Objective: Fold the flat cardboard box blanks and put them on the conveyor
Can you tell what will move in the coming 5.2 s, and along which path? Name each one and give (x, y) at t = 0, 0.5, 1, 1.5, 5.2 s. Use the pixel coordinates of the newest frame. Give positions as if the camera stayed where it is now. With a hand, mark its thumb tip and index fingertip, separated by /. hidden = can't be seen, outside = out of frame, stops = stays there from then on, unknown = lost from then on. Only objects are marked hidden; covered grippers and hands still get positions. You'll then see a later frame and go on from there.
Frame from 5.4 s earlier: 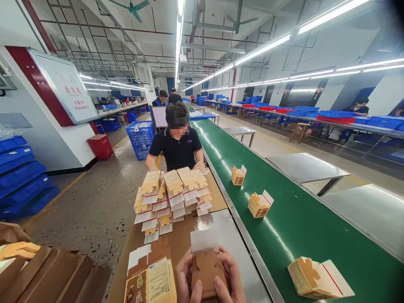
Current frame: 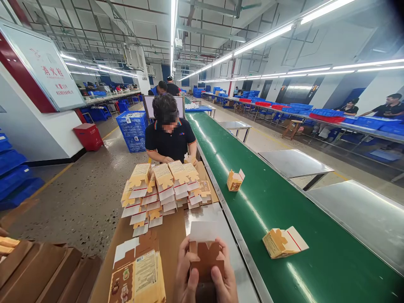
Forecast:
brown and yellow cardboard box: (205, 261) (204, 266) (206, 281) (209, 280) hidden
left hand: (194, 264)/(200, 261) (196, 266)/(202, 273) (201, 276)/(197, 261) (203, 267)/(202, 260) (187, 264)/(194, 253)
right hand: (216, 268)/(205, 253) (210, 266)/(204, 273) (212, 277)/(211, 259) (217, 263)/(209, 253) (223, 261)/(213, 247)

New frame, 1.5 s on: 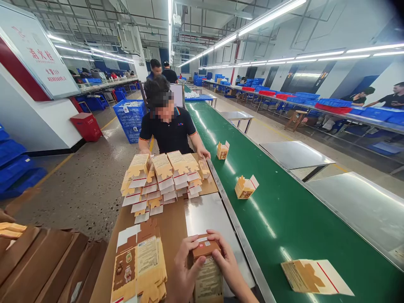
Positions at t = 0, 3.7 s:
left hand: (202, 255)/(200, 248) (185, 252)/(192, 242)

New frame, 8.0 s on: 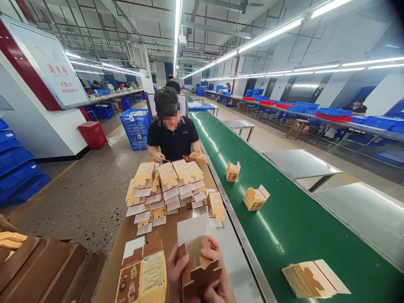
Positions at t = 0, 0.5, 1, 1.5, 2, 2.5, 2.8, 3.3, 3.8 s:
brown and yellow cardboard box: (199, 268) (203, 266) (216, 244) (218, 203) stops
brown and yellow cardboard box: (141, 274) (141, 274) (144, 276) (141, 276) (202, 260) (200, 259) (197, 258) (204, 225) (209, 216)
brown and yellow cardboard box: hidden hidden hidden hidden (143, 280) (143, 280) (143, 280) (143, 277) (184, 268)
left hand: (190, 292)/(187, 259) (192, 275)/(199, 273) (158, 256)/(146, 252) (131, 266)/(127, 270) (200, 285)/(183, 242) (189, 268)/(193, 256) (186, 260)/(193, 271) (139, 272)/(112, 283) (170, 264)/(161, 249)
right hand: (213, 287)/(202, 254) (203, 275)/(201, 274) (222, 229)/(219, 225) (210, 219)/(212, 212) (212, 263)/(207, 232) (210, 261)/(208, 247) (199, 263)/(195, 266) (212, 226)/(216, 221) (202, 247)/(198, 230)

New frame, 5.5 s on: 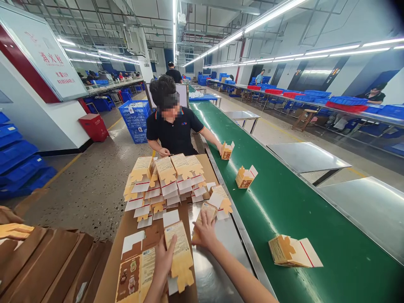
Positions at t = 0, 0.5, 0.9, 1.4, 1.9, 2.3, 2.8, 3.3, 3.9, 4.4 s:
brown and yellow cardboard box: (205, 219) (212, 209) stops
brown and yellow cardboard box: hidden (202, 223) (200, 232) stops
brown and yellow cardboard box: (138, 271) (138, 271) (151, 272) (178, 275) (197, 271) (196, 267) (230, 218) (230, 215) (232, 223) (232, 223)
brown and yellow cardboard box: hidden hidden hidden (129, 293) (129, 293) (129, 293) (143, 274) (138, 277) (201, 278) (198, 281)
right hand: (192, 247)/(193, 224) (218, 231)/(210, 223) (222, 254)/(215, 250) (189, 266)/(187, 235) (207, 273)/(198, 249) (200, 278)/(197, 283) (235, 214)/(233, 213) (225, 216)/(230, 209) (211, 283)/(208, 235) (209, 275)/(203, 258)

